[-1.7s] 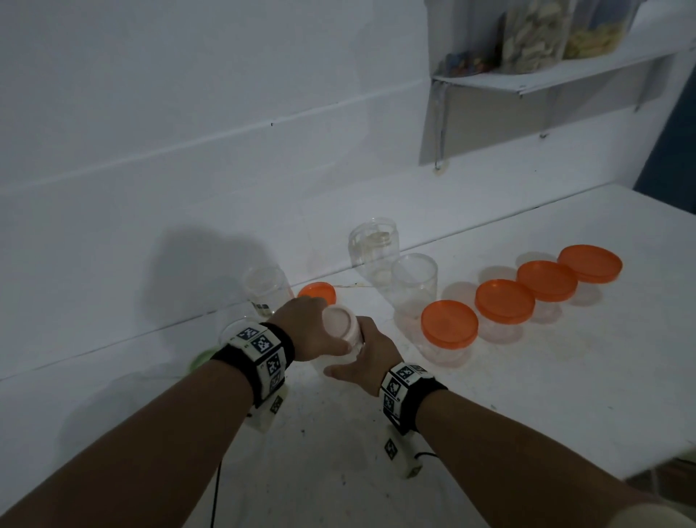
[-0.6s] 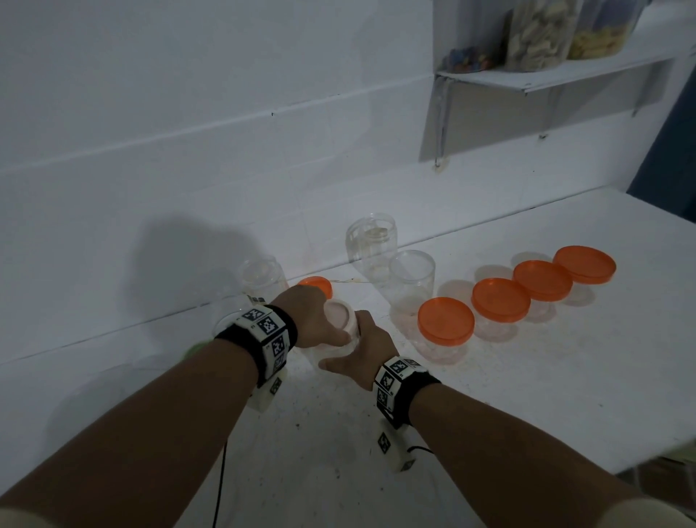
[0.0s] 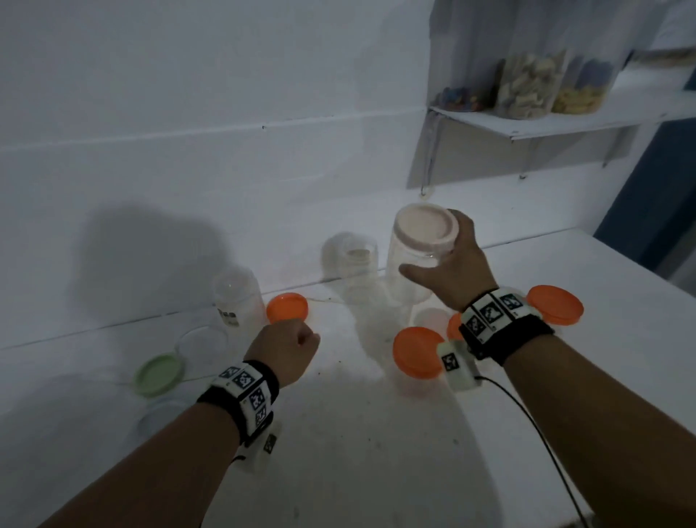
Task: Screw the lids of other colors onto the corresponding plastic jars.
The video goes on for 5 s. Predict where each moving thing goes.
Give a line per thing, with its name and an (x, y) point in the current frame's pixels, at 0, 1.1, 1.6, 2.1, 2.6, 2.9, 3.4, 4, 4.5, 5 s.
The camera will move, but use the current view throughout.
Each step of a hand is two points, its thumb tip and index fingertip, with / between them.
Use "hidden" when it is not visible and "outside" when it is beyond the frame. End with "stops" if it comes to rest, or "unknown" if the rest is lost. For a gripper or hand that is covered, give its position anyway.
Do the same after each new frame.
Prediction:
tall clear jar with beige lid: (419, 253) (438, 276) stops
wide clear jar with label: (357, 265) (357, 265) (359, 256) (361, 247) (306, 290) (293, 336) (297, 362) (314, 357) (308, 366) (307, 361)
light blue lid: (163, 419) (163, 419) (163, 419) (163, 419) hidden hidden hidden (300, 331) (297, 336) (295, 337)
left hand: (315, 332)/(307, 347) (303, 336)/(266, 335) (256, 301)/(197, 298) (257, 327)/(205, 319) (208, 372)/(185, 370) (198, 413)/(195, 405) (239, 368)/(229, 375) (301, 348)/(303, 339) (319, 364)/(290, 331) (317, 348)/(279, 351)
right hand: (403, 269)/(445, 217) (420, 262)/(453, 222) (333, 271)/(344, 241) (367, 256)/(363, 244) (312, 292)/(296, 261) (300, 340)/(276, 309) (296, 374)/(276, 350) (289, 387)/(314, 337) (288, 391)/(305, 341) (291, 390)/(306, 337)

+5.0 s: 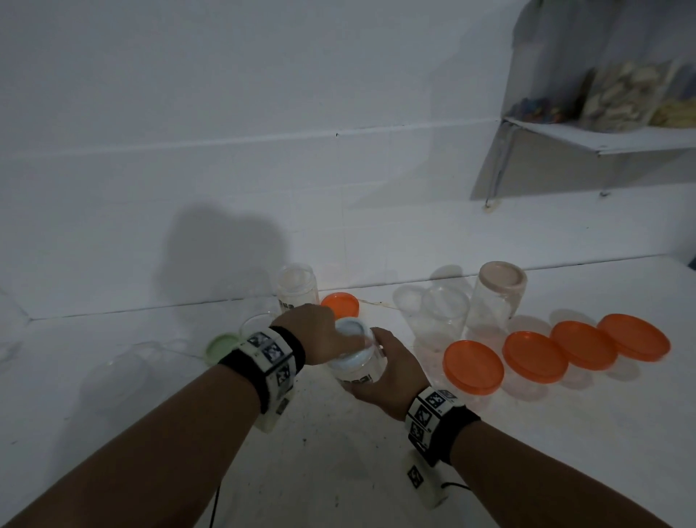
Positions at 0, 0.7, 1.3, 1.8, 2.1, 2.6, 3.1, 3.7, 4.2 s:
wide clear jar with label: (358, 359) (382, 354) (408, 333) stops
light blue lid: (350, 334) (381, 323) (411, 313) stops
narrow clear jar with label: (297, 288) (297, 288) (297, 288) (297, 288) (297, 288) (285, 286) (149, 316) (145, 321) (286, 351)
light green lid: (222, 348) (222, 348) (222, 348) hidden hidden hidden (221, 348) (236, 357) (311, 325)
left hand: (371, 347)/(333, 346) (401, 347)/(368, 332) (424, 316)/(385, 294) (265, 322)/(243, 305) (301, 308)/(261, 275) (296, 291)/(268, 270) (173, 324)/(144, 319) (172, 328)/(132, 310) (315, 376)/(283, 331)
right hand: (342, 383)/(360, 336) (365, 372)/(388, 328) (444, 276)/(431, 268) (315, 342)/(329, 319) (305, 360)/(335, 318) (307, 348)/(321, 328) (229, 367)/(219, 355) (230, 374)/(241, 368) (299, 352)/(298, 297)

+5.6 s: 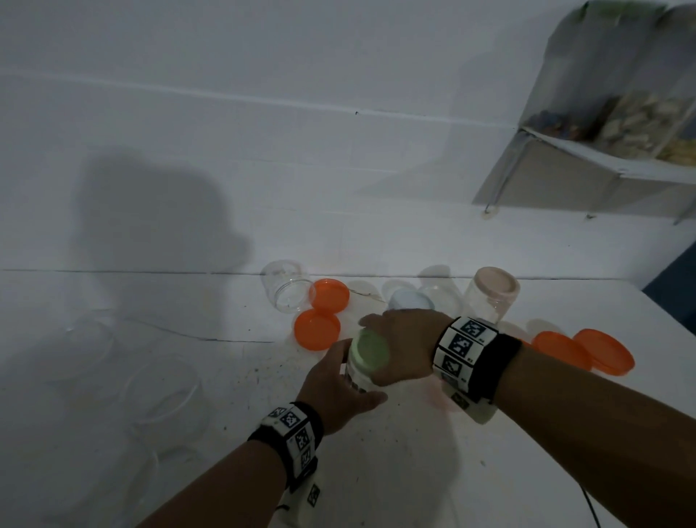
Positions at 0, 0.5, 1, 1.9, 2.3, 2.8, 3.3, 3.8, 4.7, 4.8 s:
narrow clear jar with label: (361, 370) (363, 366) (387, 370) stops
light green lid: (371, 351) (373, 342) (393, 348) stops
orange lid: (316, 329) (316, 329) (316, 329) (298, 321) (309, 350) (311, 437) (299, 464) (305, 463) (324, 436) (323, 439)
short clear plastic jar: (291, 296) (291, 296) (291, 296) (260, 298) (296, 388) (305, 485) (287, 507) (285, 502) (265, 482) (263, 481)
left hand: (388, 396)/(362, 345) (387, 394)/(368, 343) (280, 319)/(281, 293) (280, 328)/(237, 287) (319, 427)/(270, 347) (335, 518)/(279, 417) outside/(285, 445) outside/(293, 451) (253, 476)/(273, 446) (251, 470)/(272, 442)
right hand: (361, 374)/(368, 327) (358, 362)/(391, 342) (305, 357)/(311, 352) (303, 329)/(319, 302) (315, 349)/(331, 318) (323, 425)/(319, 399) outside/(275, 430) outside/(271, 445) (296, 522)/(301, 414) (303, 498)/(303, 409)

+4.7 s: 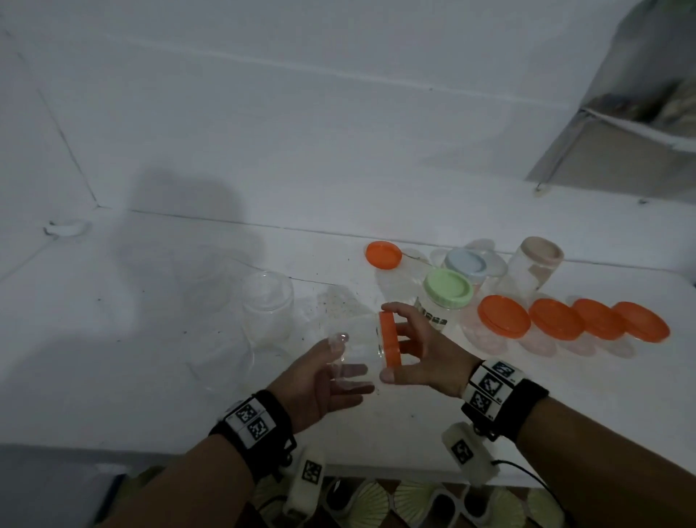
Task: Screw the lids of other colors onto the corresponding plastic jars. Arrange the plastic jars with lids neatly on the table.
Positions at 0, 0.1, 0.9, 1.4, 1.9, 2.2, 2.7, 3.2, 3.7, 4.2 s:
orange lid: (389, 342) (390, 343) (398, 340) (424, 350) (522, 295) (517, 288) (527, 288) stops
short clear plastic jar: (358, 347) (357, 345) (366, 342) (395, 345) (516, 311) (519, 303) hidden hidden hidden (513, 307)
orange lid: (383, 255) (383, 255) (383, 255) (383, 255) (383, 255) (383, 255) (383, 255) (386, 252) (352, 253) (374, 249)
translucent plastic jar: (268, 306) (268, 306) (268, 306) (268, 306) hidden hidden hidden (275, 293) (283, 281) (344, 300)
left hand: (349, 344)/(353, 340) (347, 340)/(352, 337) (369, 359)/(358, 323) (395, 376)/(387, 322) (412, 354)/(400, 336) (407, 340)/(396, 333) (375, 280)/(368, 278) (302, 302)/(249, 267) (302, 298)/(269, 255) (360, 328)/(322, 275)
right hand: (380, 374)/(382, 310) (387, 358)/(385, 305) (396, 337)/(392, 313) (423, 315)/(416, 361) (512, 308)/(548, 276) (511, 295)/(551, 265) (418, 209)/(418, 207) (352, 273)/(356, 248) (355, 257)/(356, 246) (404, 220)/(395, 227)

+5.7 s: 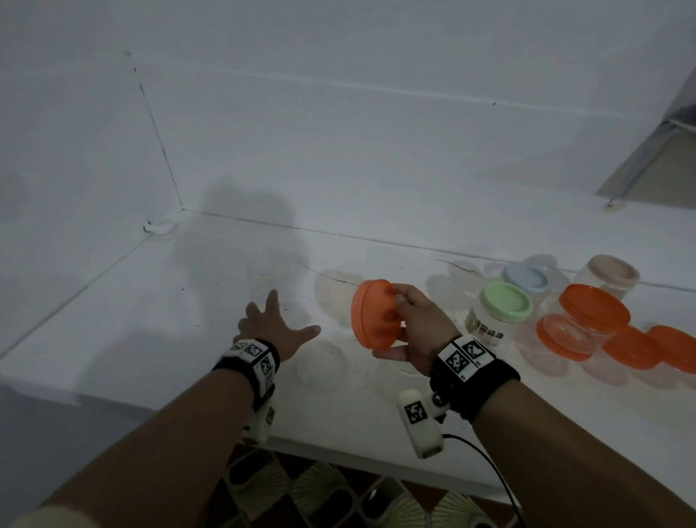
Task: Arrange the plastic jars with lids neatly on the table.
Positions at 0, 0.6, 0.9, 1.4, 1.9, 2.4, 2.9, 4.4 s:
orange lid: (375, 314) (360, 308) (368, 299) (386, 302) (400, 299) (421, 308) (451, 313) (663, 312)
short clear plastic jar: hidden (300, 319) (327, 307) (356, 302) (369, 299) (389, 305) (416, 308) (644, 334)
left hand: (316, 328)/(269, 291) (286, 296)/(295, 295) (311, 289)/(321, 295) (349, 282)/(354, 289) (366, 303)/(360, 275) (388, 321)/(380, 278) (417, 330)/(410, 282) (532, 365)/(528, 365)
right hand: (397, 296)/(382, 291) (346, 301)/(367, 280) (363, 298)/(370, 267) (387, 307)/(387, 261) (405, 290)/(411, 265) (421, 290)/(412, 298) (453, 295)/(441, 307) (676, 296)/outside

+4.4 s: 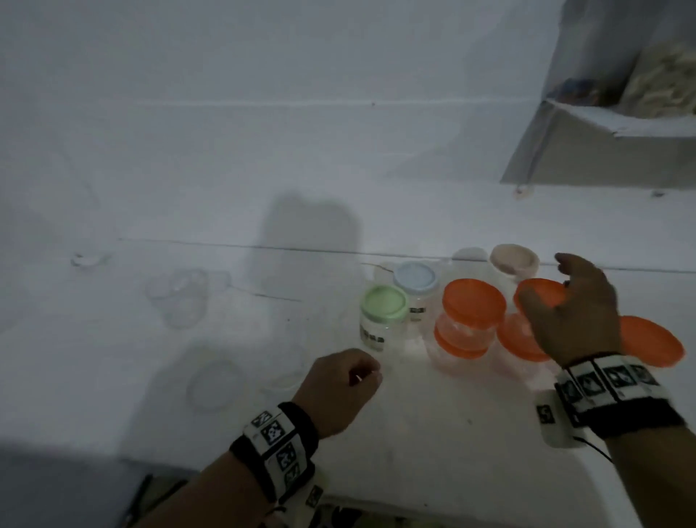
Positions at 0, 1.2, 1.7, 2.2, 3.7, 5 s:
translucent plastic jar: hidden (235, 323) (211, 307) (218, 301) (497, 384) hidden
clear plastic lid: (214, 385) (208, 281) (191, 297) (186, 293) (506, 364) hidden
left hand: (379, 371)/(378, 371) (192, 275)/(191, 293) (182, 284)/(216, 288) (175, 281)/(212, 282) (391, 378)/(394, 358) (169, 322)/(153, 288)
right hand: (520, 285)/(555, 257) (211, 351)/(257, 304) (178, 331)/(219, 276) (213, 293)/(241, 275) (468, 399)/(531, 384) (210, 297)/(219, 278)

